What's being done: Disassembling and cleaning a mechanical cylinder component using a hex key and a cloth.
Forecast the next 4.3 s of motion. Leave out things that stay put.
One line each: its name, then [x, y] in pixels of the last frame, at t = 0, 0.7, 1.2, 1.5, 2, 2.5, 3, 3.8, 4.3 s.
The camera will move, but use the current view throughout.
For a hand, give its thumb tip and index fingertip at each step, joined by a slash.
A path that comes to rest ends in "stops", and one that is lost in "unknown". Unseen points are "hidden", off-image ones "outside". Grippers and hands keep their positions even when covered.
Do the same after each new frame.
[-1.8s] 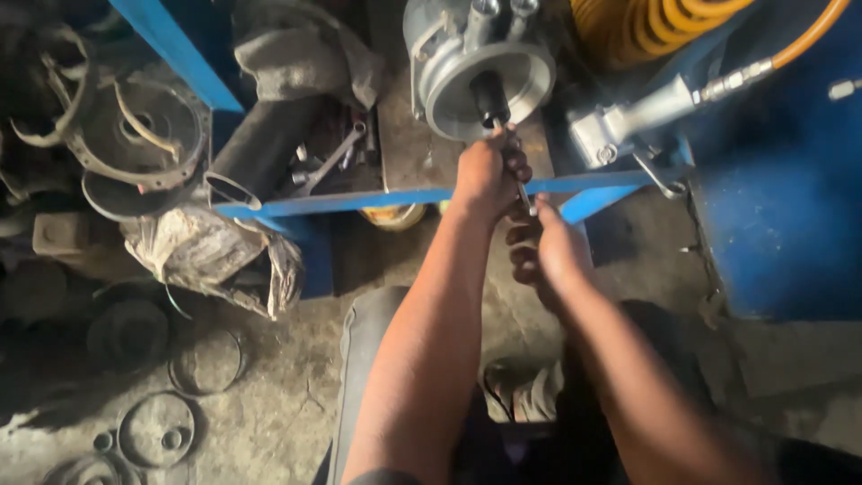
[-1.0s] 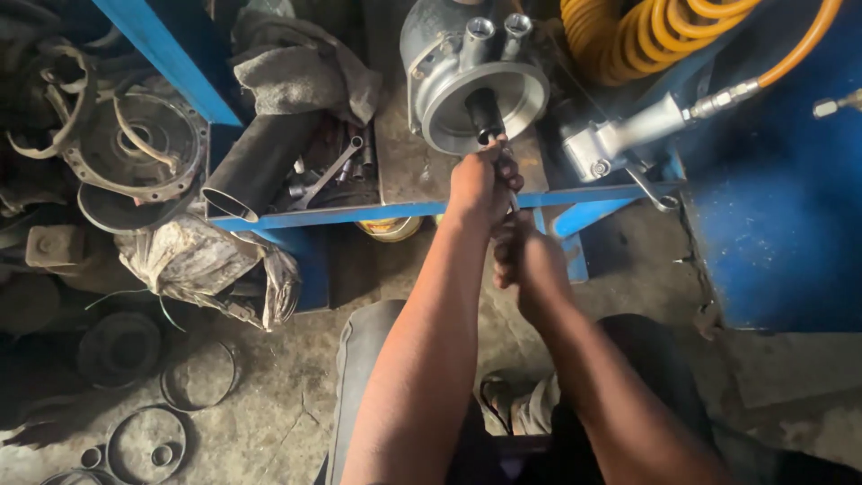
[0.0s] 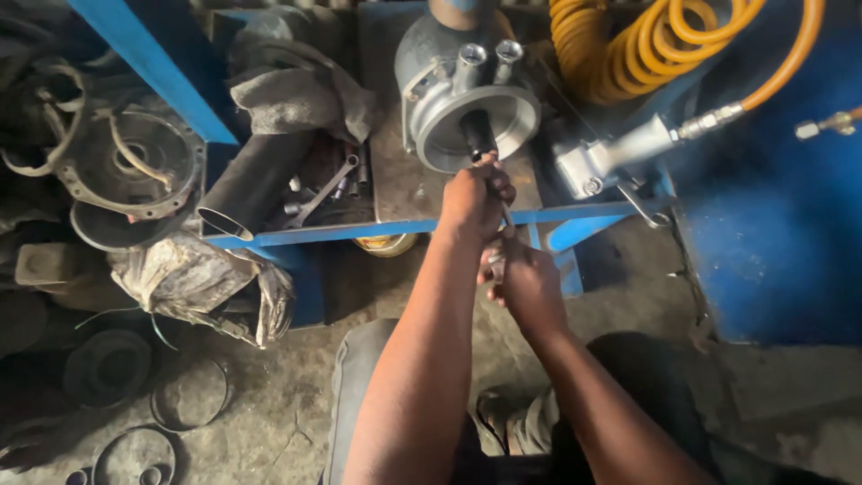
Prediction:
left hand: [495, 160]/[496, 153] [496, 160]/[493, 152] [490, 163]/[490, 162] [487, 165]/[485, 158] [483, 165]/[482, 160] [489, 165]/[487, 162] [477, 159]/[483, 161] stops
right hand: [505, 231]/[491, 253] [535, 224]/[507, 251] [512, 217]/[488, 244] [497, 243]/[506, 230] [512, 248]/[497, 262] [513, 232]/[496, 259] [515, 234]/[498, 255] [515, 230]/[481, 265] [517, 231]/[513, 247]

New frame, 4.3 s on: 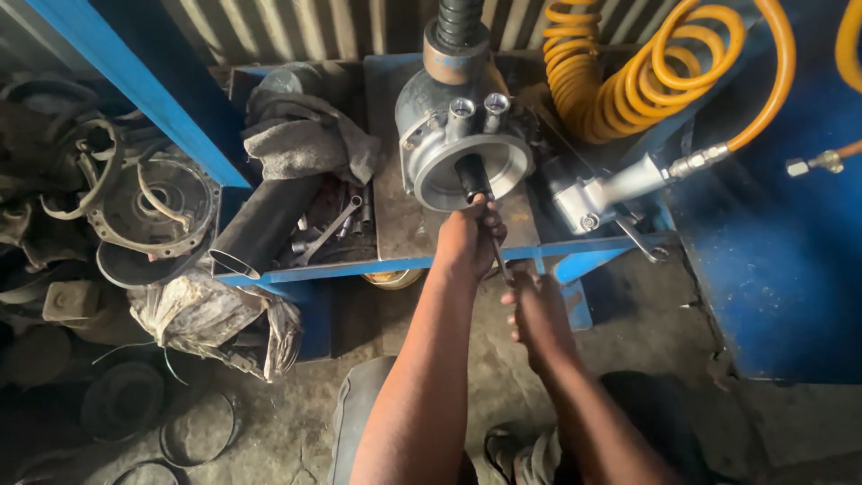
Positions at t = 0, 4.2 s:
right hand: [522, 264]/[519, 279] outside/[818, 290]

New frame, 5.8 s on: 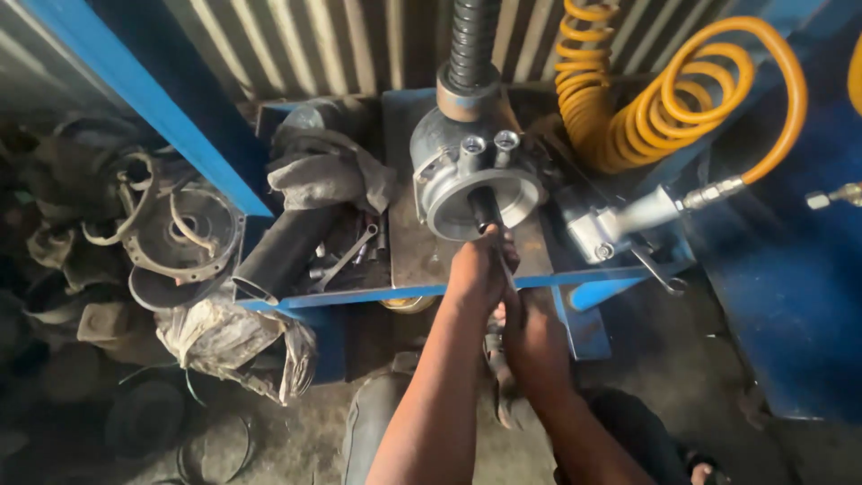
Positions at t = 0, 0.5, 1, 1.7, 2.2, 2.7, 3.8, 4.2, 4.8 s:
left hand: [497, 223]/[501, 224] [506, 234]/[518, 237] [506, 231]/[514, 231] [496, 229]/[507, 227] [498, 232]/[505, 231] [490, 229]/[494, 230] stops
right hand: [508, 291]/[511, 299] [532, 274]/[510, 284] [502, 293]/[516, 267] [505, 283]/[517, 280] [522, 274]/[509, 303] [481, 292]/[500, 291] [497, 291]/[502, 297] [509, 284]/[483, 316] [508, 279]/[489, 306]

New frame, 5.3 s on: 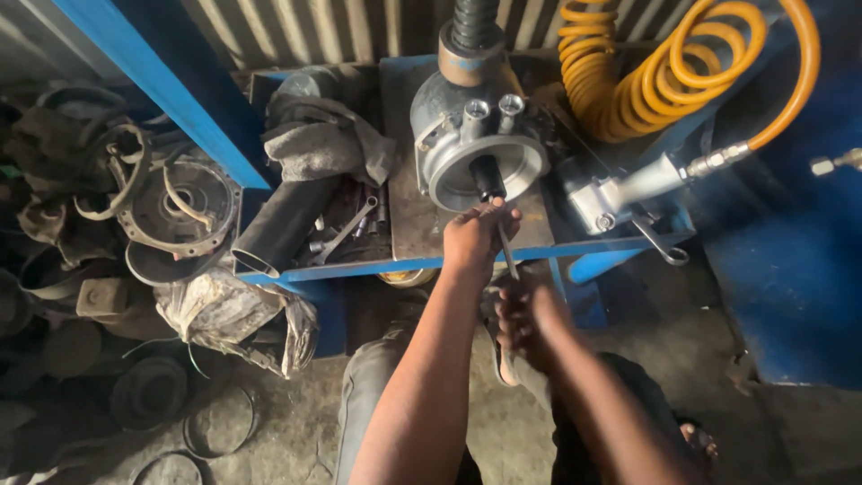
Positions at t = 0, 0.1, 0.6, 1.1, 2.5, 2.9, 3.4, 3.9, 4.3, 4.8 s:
right hand: [523, 276]/[505, 296] [522, 269]/[522, 279] [507, 266]/[505, 269] [513, 258]/[520, 263] [515, 252]/[505, 273] [535, 248]/[522, 262] [517, 258]/[517, 273] [501, 264]/[511, 250] [503, 275]/[516, 271] [515, 263]/[510, 280]

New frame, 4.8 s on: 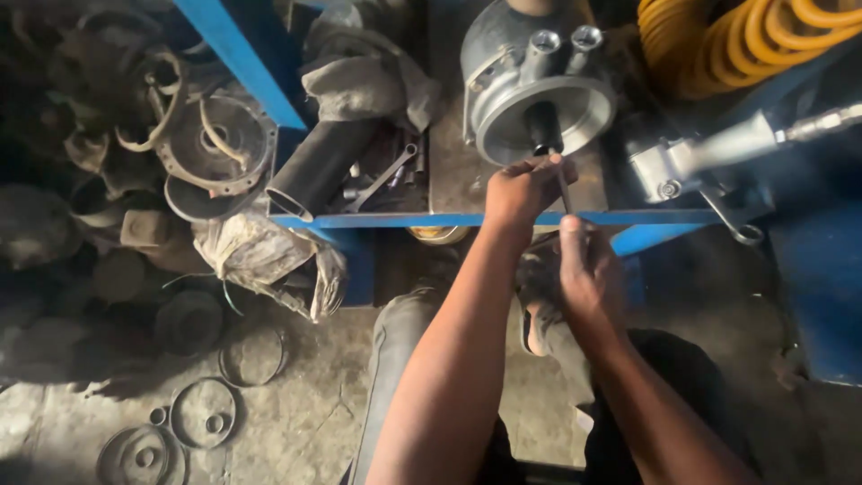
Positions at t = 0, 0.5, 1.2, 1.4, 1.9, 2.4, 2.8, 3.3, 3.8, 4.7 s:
long steel hex key: [563, 191] [564, 198] [566, 196] [566, 201] [570, 198] [580, 197] [580, 198] [562, 200] [565, 201] [547, 208]
left hand: [556, 158]/[563, 163] [554, 155]/[561, 157] [558, 156]/[561, 162] [559, 155]/[561, 160] [571, 156]/[573, 166] [574, 159]/[575, 165] [565, 161]/[570, 170] [564, 153]/[565, 159] [560, 156]/[558, 163] [555, 159]/[555, 168]
right hand: [571, 219]/[559, 237] [564, 231]/[569, 222] [555, 221]/[569, 225] [585, 225]/[550, 248] [578, 218]/[547, 244] [572, 221]/[565, 226] [560, 253]/[600, 198] [582, 221]/[561, 247] [578, 219]/[558, 246] [593, 199]/[569, 221]

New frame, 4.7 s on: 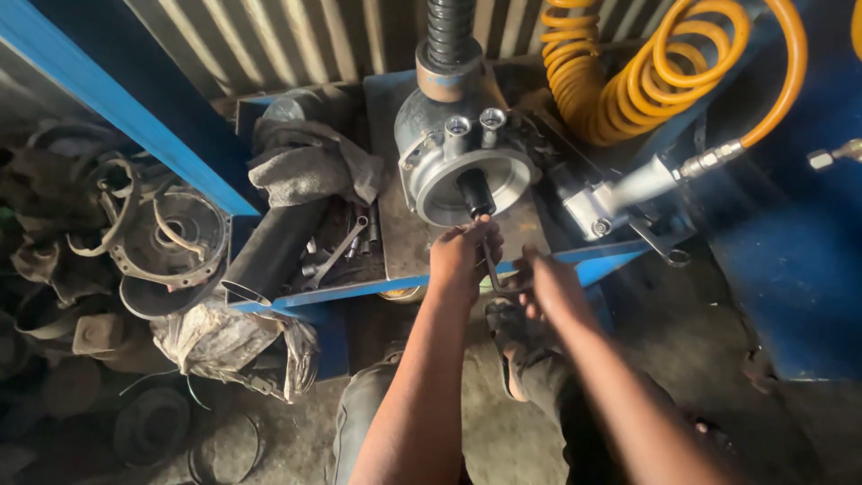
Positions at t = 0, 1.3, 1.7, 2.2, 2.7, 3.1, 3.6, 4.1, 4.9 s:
long steel hex key: [489, 261] [494, 260] [485, 243] [456, 265] [454, 249] [422, 259] [439, 238] [474, 189] [473, 211]
small cylindrical metal part: hidden hidden [501, 238] [476, 224] [480, 228] [489, 233] [486, 214] hidden hidden
left hand: [485, 218]/[487, 225] [485, 218]/[492, 222] [484, 221]/[498, 226] [476, 259]/[489, 260] [483, 243]/[467, 245] [446, 248]/[444, 245] [468, 235]/[463, 235] [487, 210]/[462, 184] [487, 212]/[471, 184]
right hand: [529, 247]/[514, 269] [522, 174]/[520, 160] [514, 233]/[511, 235] [489, 217]/[470, 238] [491, 213]/[471, 234] [503, 224]/[493, 223] [500, 201]/[489, 212] [499, 201]/[477, 204] [499, 198]/[478, 199]

